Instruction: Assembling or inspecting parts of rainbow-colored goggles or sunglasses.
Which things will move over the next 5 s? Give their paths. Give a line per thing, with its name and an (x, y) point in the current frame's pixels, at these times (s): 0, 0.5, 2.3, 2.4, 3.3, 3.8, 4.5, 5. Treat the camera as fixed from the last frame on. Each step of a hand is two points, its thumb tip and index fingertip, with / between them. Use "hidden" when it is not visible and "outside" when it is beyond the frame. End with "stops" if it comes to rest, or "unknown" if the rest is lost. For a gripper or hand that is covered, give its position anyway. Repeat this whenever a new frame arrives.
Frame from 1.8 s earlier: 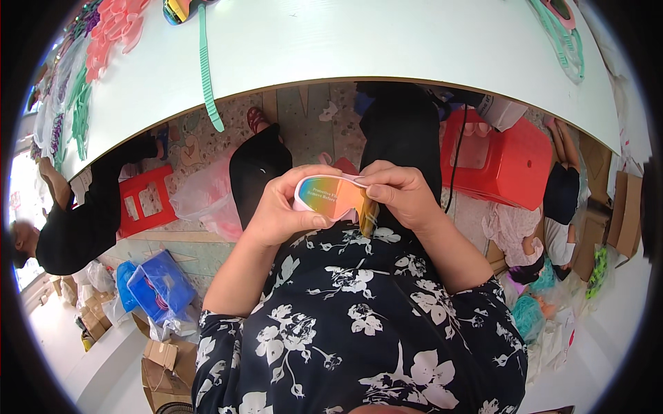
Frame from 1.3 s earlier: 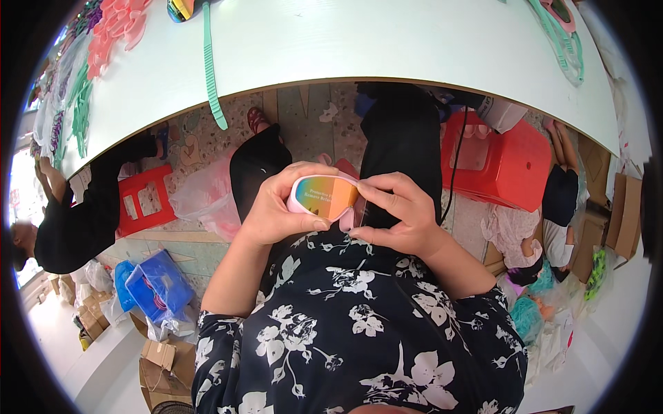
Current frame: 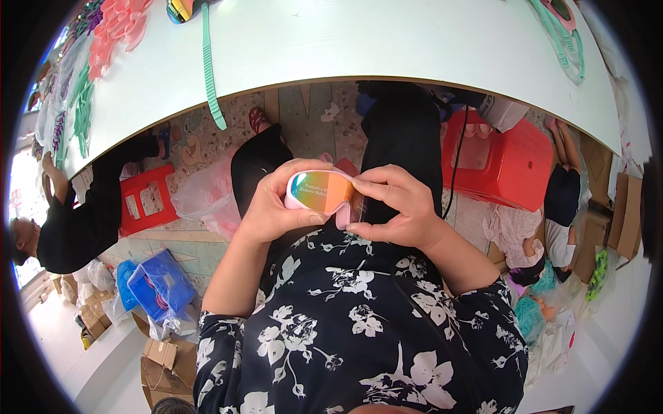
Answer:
rainbow goggle lens with pink gasket: (326, 194) (326, 192) (338, 184) (339, 183) (348, 160) (357, 148) (373, 170) (375, 171)
left hand: (326, 223)/(327, 169) (326, 218)/(327, 167) (314, 183)/(312, 158) (314, 182)/(311, 157) (331, 169)/(315, 145) (353, 161)/(332, 141) (368, 188)/(342, 159) (375, 192)/(344, 157)
right hand: (353, 223)/(356, 185) (355, 223)/(356, 183) (398, 183)/(373, 174) (396, 183)/(371, 174) (392, 186)/(377, 145) (388, 186)/(382, 158) (375, 184)/(373, 164) (366, 186)/(371, 162)

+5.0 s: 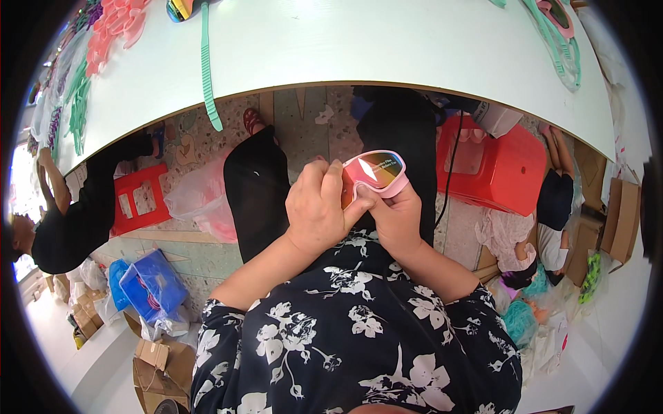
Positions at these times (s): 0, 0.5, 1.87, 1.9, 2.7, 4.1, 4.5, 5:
rainbow goggle lens with pink gasket: (369, 175) (358, 171) (350, 200) (349, 198) (320, 172) (317, 171) (345, 186) (347, 189)
purple goggle frame with green strap: hidden hidden hidden hidden hidden (522, 39) (366, 182) (358, 190)
left hand: (369, 197)/(338, 161) (354, 185)/(335, 154) (330, 162)/(329, 171) (322, 157)/(326, 167) (335, 174)/(338, 166) (335, 185)/(342, 167) (365, 203)/(374, 187) (366, 206)/(368, 187)
right hand: (360, 191)/(365, 166) (360, 197)/(354, 186) (346, 213)/(358, 179) (345, 213)/(358, 179) (335, 210)/(344, 170) (560, 125)/(568, 75) (397, 204)/(400, 187) (382, 198)/(382, 176)

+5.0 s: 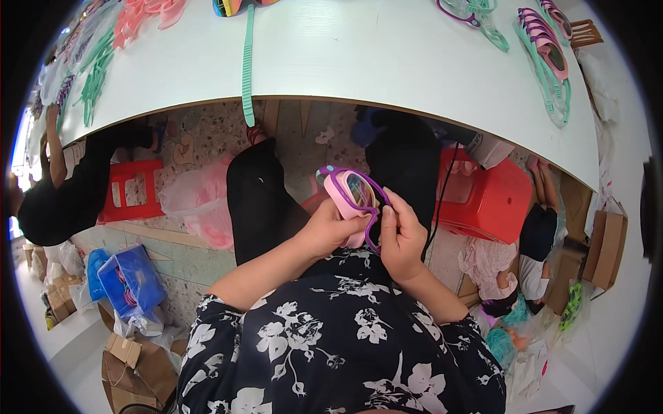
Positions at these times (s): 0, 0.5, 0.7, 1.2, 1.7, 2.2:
rainbow goggle lens with pink gasket: (352, 201) (342, 201) (335, 187) (366, 185) (397, 209) (395, 210)
purple goggle frame with green strap: (363, 203) (354, 207) (344, 192) (370, 182) (399, 211) (395, 211)
left hand: (369, 217)/(372, 201) (358, 220)/(361, 196) (351, 199)/(356, 181) (348, 230)/(345, 215) (402, 210)/(396, 178) (400, 211)/(397, 182)
right hand: (385, 211)/(385, 192) (375, 216)/(376, 197) (367, 213)/(363, 202) (402, 187)/(406, 178) (403, 188)/(401, 175) (406, 219)/(413, 211)

